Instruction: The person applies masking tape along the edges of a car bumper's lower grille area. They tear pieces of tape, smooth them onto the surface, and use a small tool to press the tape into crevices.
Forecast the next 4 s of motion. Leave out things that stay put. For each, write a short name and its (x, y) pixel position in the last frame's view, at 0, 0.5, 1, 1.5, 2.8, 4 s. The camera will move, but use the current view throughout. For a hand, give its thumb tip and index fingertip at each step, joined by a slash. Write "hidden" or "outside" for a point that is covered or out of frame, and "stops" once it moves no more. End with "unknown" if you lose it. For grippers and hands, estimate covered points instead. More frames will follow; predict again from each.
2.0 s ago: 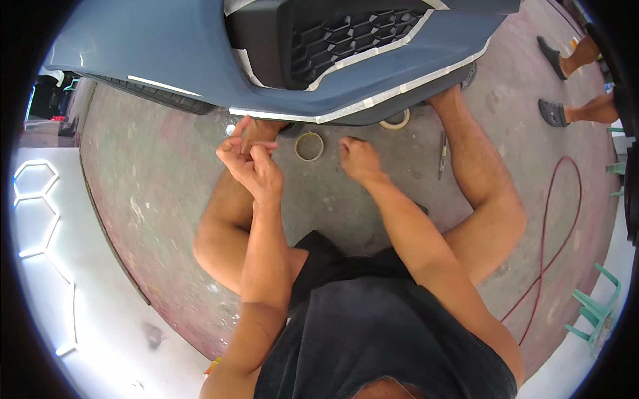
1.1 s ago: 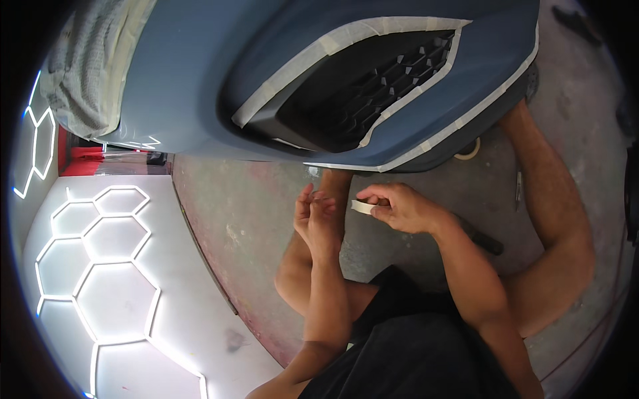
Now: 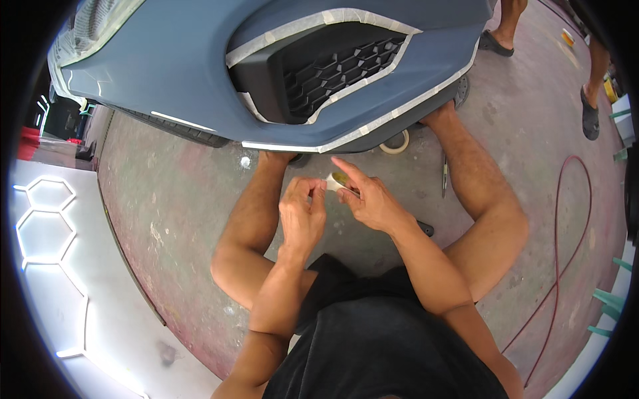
roll of masking tape: (341, 184) (349, 200) (347, 181) (352, 192) (390, 190) hidden
short strip of masking tape: hidden (329, 194) (337, 198) (323, 192) (323, 185) (347, 185)
left hand: (323, 182)/(319, 183) (315, 186)/(315, 192) (332, 208)/(328, 206) (312, 189)/(311, 190) (322, 191)/(310, 188) (343, 184)/(343, 180)
right hand: (340, 195)/(335, 158) (348, 204)/(338, 171) (350, 199)/(348, 153) (350, 205)/(342, 165) (386, 193)/(390, 185) unknown

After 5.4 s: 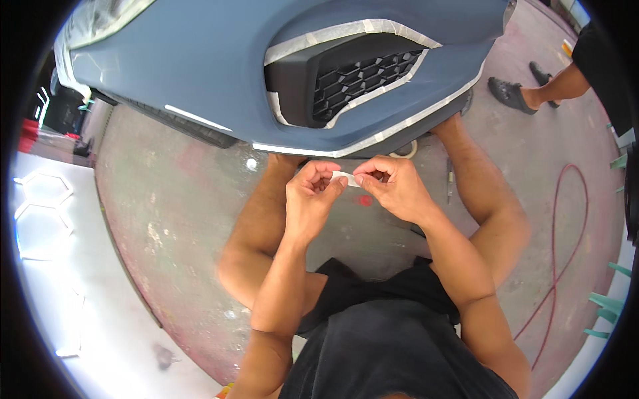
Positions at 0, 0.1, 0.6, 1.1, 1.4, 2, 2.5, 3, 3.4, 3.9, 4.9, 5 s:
short strip of masking tape: (345, 179) (336, 175) (286, 156) (287, 128) (274, 110) (252, 103) (250, 101) (251, 100) (248, 103) stops
left hand: (344, 180)/(337, 170) (332, 173)/(324, 162) (274, 151)/(260, 141) (230, 133)/(209, 129) (263, 143)/(255, 138) (237, 115)/(231, 98) (224, 101)/(247, 80) (222, 100)/(254, 80) (221, 101)/(246, 84) stops
right hand: (357, 178)/(356, 177) (346, 178)/(346, 175) (296, 160)/(297, 160) (293, 136)/(297, 135) (276, 120)/(282, 115) (263, 117)/(269, 104) (255, 118)/(259, 107) (255, 114)/(261, 104) (251, 121)/(258, 111) (251, 127)/(264, 105) (249, 134)/(264, 106) (248, 136)/(265, 105)

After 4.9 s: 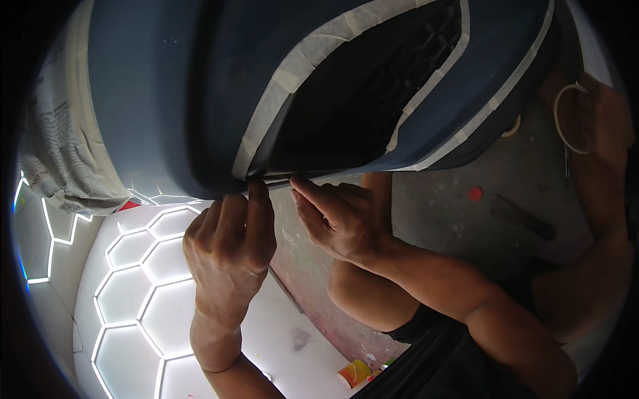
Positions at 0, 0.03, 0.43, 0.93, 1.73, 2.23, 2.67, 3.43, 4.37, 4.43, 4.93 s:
short strip of masking tape: (277, 185) (277, 184) (274, 177) (273, 177) (277, 177) (268, 176) (264, 173) (265, 172) (260, 172) (265, 172) (273, 162)
left hand: (246, 201)/(256, 176) (246, 202)/(254, 179) (245, 196)/(257, 169) (245, 192)/(257, 168) (251, 192)/(256, 174) (252, 193)/(243, 180) (283, 211)/(273, 207) (285, 216)/(276, 214) (281, 223)/(272, 223) (281, 223)/(271, 222) (325, 209)/(288, 181)
right hand: (298, 196)/(293, 173) (298, 198)/(293, 172) (297, 193)/(290, 166) (296, 192)/(288, 165) (306, 192)/(293, 174) (297, 196)/(284, 170) (302, 189)/(283, 171) (299, 183)/(276, 173) (296, 187)/(271, 174) (302, 188)/(281, 172) (294, 175)/(270, 165)

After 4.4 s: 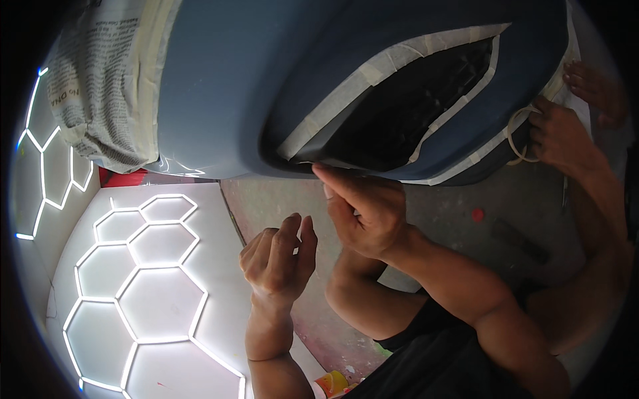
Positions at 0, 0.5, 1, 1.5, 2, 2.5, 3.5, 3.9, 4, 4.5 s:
black-handled putty knife: (521, 241) (521, 241) (521, 241) (521, 241) (521, 241) (522, 264) (483, 271) (439, 231) (439, 194) (366, 187)
left hand: (302, 218)/(295, 214) (346, 211)/(318, 178) (395, 179)/(315, 155) (407, 172)/(333, 155) (378, 189)/(329, 166) (292, 258)/(270, 252) (347, 248)/(352, 224) (348, 253)/(347, 226) stops
right hand: (332, 186)/(318, 165) (329, 171)/(311, 157) (448, 201)/(442, 188) (472, 192)/(468, 182) (507, 224)/(517, 212) (516, 255)/(522, 233) (484, 231)/(486, 227) (423, 224)/(431, 222) (416, 210)/(418, 201) (378, 204)/(375, 195)

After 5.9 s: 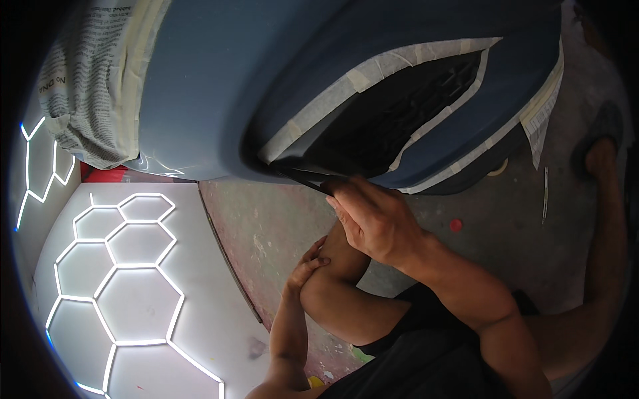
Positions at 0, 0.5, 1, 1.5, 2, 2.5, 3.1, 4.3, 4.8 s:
black-handled putty knife: (321, 186) (322, 188) (324, 186) (344, 195) (345, 188) (340, 185) (342, 194) (353, 188) (368, 193)
right hand: (335, 199)/(334, 194) (337, 199)/(340, 197) (338, 192)/(341, 188) (365, 205)/(367, 202) (363, 196)/(365, 191) (359, 193)/(362, 191) (358, 200)/(359, 197) (371, 191)/(379, 191) (388, 197)/(393, 193)

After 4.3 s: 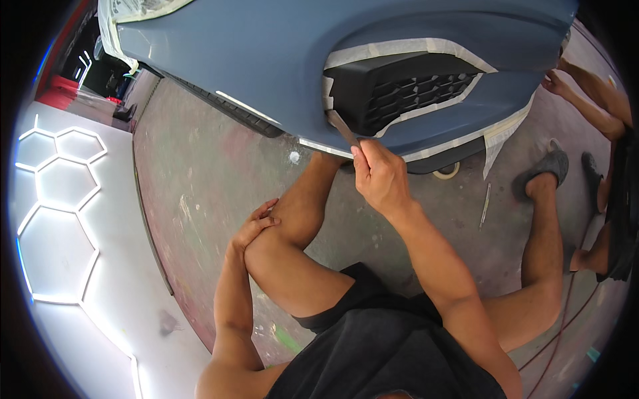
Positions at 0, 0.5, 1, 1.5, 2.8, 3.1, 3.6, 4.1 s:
black-handled putty knife: (349, 137) (357, 147) (423, 251) stops
left hand: (279, 221)/(279, 201) (279, 220)/(280, 199) (276, 219)/(276, 198) (284, 194)/(276, 172) (315, 185)/(289, 184) (314, 185)/(287, 184) (339, 173)/(328, 165) (358, 149)/(348, 135)
right hand: (355, 150)/(361, 152) (366, 161)/(370, 159) (415, 248)/(418, 244) (492, 210)/(495, 215) unknown

